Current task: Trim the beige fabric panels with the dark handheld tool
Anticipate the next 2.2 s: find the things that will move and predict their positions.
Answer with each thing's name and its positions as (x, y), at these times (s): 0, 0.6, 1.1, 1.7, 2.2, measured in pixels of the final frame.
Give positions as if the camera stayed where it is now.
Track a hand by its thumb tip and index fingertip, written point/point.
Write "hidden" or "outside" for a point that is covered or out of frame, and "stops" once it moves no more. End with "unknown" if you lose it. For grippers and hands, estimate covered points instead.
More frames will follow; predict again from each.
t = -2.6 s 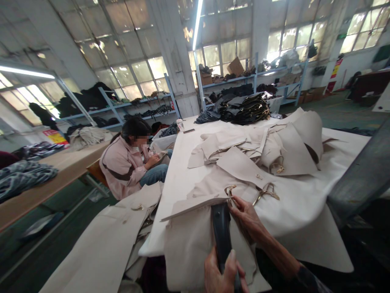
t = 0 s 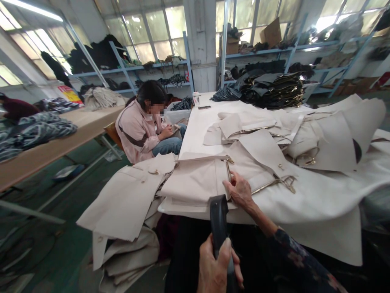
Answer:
dark handheld trimmer: (220, 230) (223, 242) (211, 228) (221, 233) (224, 240)
left hand: (229, 234)/(233, 253) (232, 248)/(237, 273) (222, 233)/(225, 249) (229, 237)/(233, 257) (236, 247)/(241, 272)

